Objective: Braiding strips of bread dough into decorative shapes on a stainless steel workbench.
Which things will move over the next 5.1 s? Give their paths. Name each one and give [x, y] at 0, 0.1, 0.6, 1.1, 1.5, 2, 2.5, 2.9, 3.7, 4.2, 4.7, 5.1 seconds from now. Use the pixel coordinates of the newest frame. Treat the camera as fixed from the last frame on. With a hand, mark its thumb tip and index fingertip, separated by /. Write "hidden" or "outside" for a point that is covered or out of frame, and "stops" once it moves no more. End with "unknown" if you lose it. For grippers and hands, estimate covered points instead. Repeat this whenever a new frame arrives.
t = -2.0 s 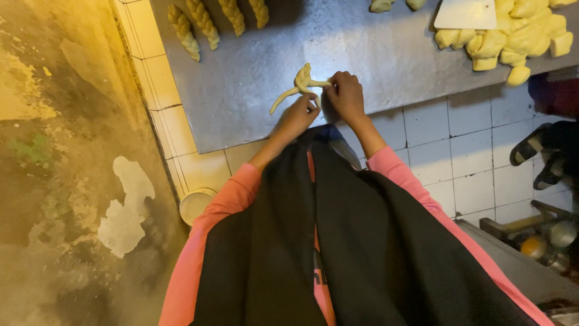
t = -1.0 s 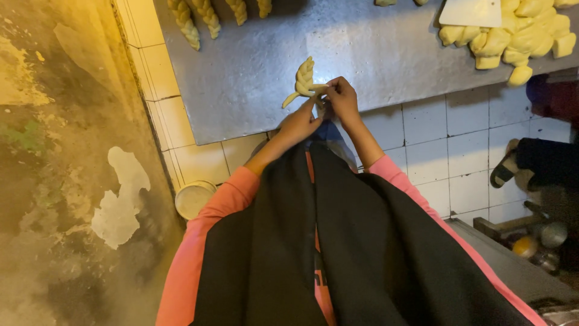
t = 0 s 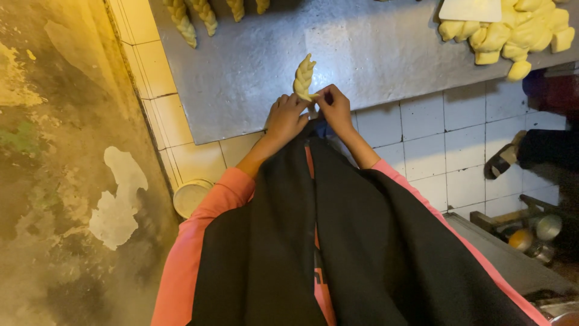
braided dough piece: [304, 79] [303, 78] [306, 78] [305, 82] [306, 83] [309, 91] [313, 79] [295, 13] outside stops
small dough piece: [392, 0] [392, 0] [392, 0] [392, 0] [392, 0] [392, 0] [392, 0] [392, 0] [370, 23] hidden hidden hidden
left hand: [306, 117]/[310, 104] [305, 121]/[307, 108] [298, 106]/[296, 102] [300, 120]/[304, 108] [299, 135]/[303, 122] [323, 72]/[316, 62] [319, 66]/[317, 65] [300, 15]/[301, 6] [263, 40]/[263, 28] [276, 98]/[287, 89] [266, 122]/[273, 112] [337, 92]/[344, 65]
right hand: [317, 98]/[319, 95] [314, 97]/[314, 97] [306, 115]/[304, 107] [315, 110]/[318, 103] [308, 117]/[308, 112] [303, 120]/[307, 116] [315, 115]/[304, 105] [297, 55]/[294, 44] [372, 34]/[373, 18] [304, 90]/[308, 63] [304, 31]/[322, 0] [302, 99]/[314, 68]

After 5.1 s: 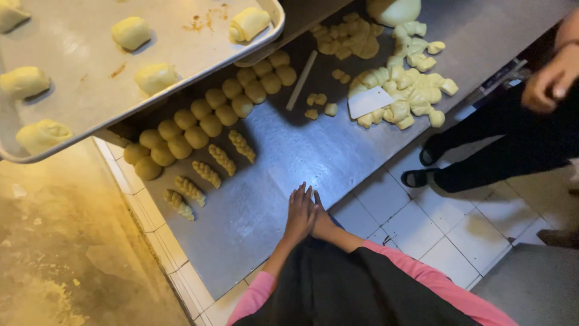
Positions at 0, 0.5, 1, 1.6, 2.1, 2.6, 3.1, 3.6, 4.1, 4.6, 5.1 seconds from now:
small dough piece: hidden hidden hidden [315, 190] [315, 191] [316, 192] [317, 193] [313, 181] [285, 194] stops
left hand: [316, 206]/[310, 187] [319, 188]/[310, 169] [298, 164]/[290, 144] [316, 216]/[303, 197] [288, 167]/[278, 152] [302, 180]/[291, 163] [299, 215]/[288, 198] [302, 194]/[296, 189] [289, 210]/[286, 210] [294, 224]/[290, 219] [281, 234]/[278, 226]
right hand: [295, 223]/[292, 197] [297, 212]/[295, 176] [280, 189]/[273, 153] [324, 209]/[312, 193] [289, 167]/[288, 149] [307, 185]/[298, 169] [315, 206]/[306, 191] [320, 180]/[320, 178] [286, 174]/[279, 176] [284, 170]/[279, 172] [290, 173]/[286, 174]

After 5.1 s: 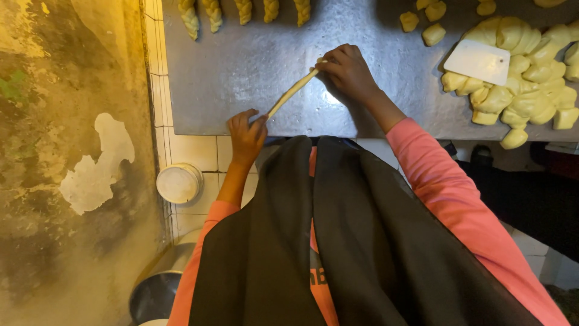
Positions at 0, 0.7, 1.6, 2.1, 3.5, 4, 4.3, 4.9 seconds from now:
small dough piece: [292, 91] [291, 85] [317, 75] [318, 76] [332, 80] [336, 81] [334, 77] [293, 94]
left hand: [263, 125]/[265, 116] [261, 111]/[263, 103] [313, 82]/[311, 57] [318, 91]/[313, 66] [320, 87]/[319, 75] [322, 83]/[318, 80] [321, 90]/[319, 77] [282, 122]/[283, 102]
right hand: [322, 69]/[317, 67] [325, 67]/[321, 60] [315, 83]/[320, 57] [320, 85]/[326, 60] [347, 91]/[347, 76] [349, 88]/[349, 83] [346, 72]/[345, 68] [309, 75]/[300, 73]

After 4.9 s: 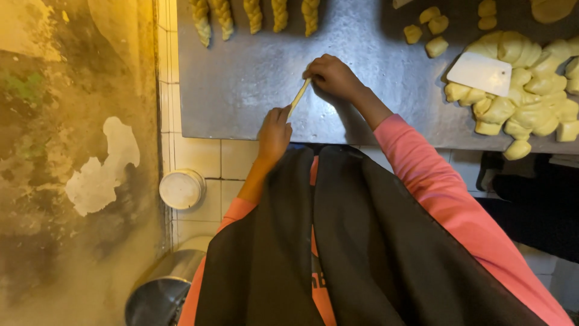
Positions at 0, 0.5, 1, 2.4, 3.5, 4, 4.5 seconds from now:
small dough piece: [299, 97] [293, 102] [306, 110] [313, 123] stops
small dough piece: [436, 47] [436, 47] [435, 65] hidden hidden hidden [385, 95]
left hand: [287, 125]/[288, 106] [272, 141]/[276, 121] [288, 134]/[288, 114] [374, 123]/[384, 100] [346, 134]/[358, 109] [364, 77]/[374, 51] [364, 69]/[381, 42]
right hand: [314, 79]/[305, 77] [365, 52]/[366, 37] [420, 70]/[422, 61] [337, 129]/[354, 105] [355, 133]/[368, 109] [370, 71]/[394, 48] [369, 64]/[391, 40]

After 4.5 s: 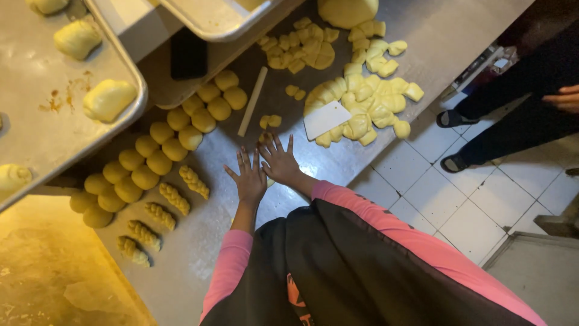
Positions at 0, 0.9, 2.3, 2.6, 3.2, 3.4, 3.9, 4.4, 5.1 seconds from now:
small dough piece: [270, 182] [279, 197] [251, 225] stops
small dough piece: [265, 138] [265, 138] [265, 138] [265, 126] [303, 173] [299, 176] [289, 185] [278, 194] hidden
left hand: [263, 168]/[255, 149] [271, 210]/[263, 199] [243, 211]/[238, 207] [242, 213]/[233, 206] [242, 222]/[233, 210] [235, 218]/[225, 205] [255, 205]/[247, 191] [309, 195]/[305, 175] [301, 163]/[292, 142]
right hand: [262, 165]/[258, 144] [293, 194]/[291, 188] [260, 209]/[263, 200] [265, 140]/[260, 132] [310, 193]/[295, 182] [280, 191]/[272, 170] [253, 155]/[260, 131] [281, 212]/[279, 183] [284, 191]/[288, 153]

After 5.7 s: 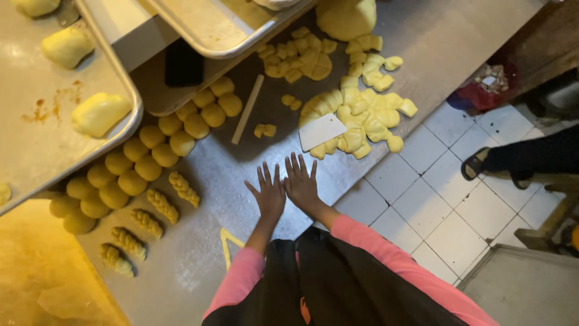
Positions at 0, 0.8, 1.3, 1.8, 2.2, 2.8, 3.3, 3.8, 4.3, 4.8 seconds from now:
small dough piece: [226, 254] [226, 254] [226, 254] [226, 254] [193, 245] [150, 241] [128, 282] [171, 259] outside outside
small dough piece: [235, 240] [235, 240] [235, 240] [235, 240] [235, 240] [223, 220] [210, 227] [206, 239] [205, 240] [245, 230]
small dough piece: hidden [294, 187] [237, 228] [235, 227] [237, 231] [237, 231] [231, 228] [239, 214] [217, 244] [246, 220]
left hand: [282, 181]/[277, 165] [280, 201]/[280, 191] [249, 244]/[241, 241] [248, 248]/[242, 241] [234, 248]/[222, 245] [195, 223]/[190, 221] [207, 241]/[203, 237] [259, 241]/[255, 225] [192, 255]/[185, 248] [241, 244]/[238, 236]
right hand: [285, 179]/[286, 158] [305, 183]/[304, 175] [230, 214]/[228, 215] [219, 211]/[223, 193] [226, 207]/[238, 199] [237, 207]/[234, 211] [231, 237]/[235, 230] [237, 209]/[233, 215] [218, 255]/[219, 242] [249, 220]/[252, 220]

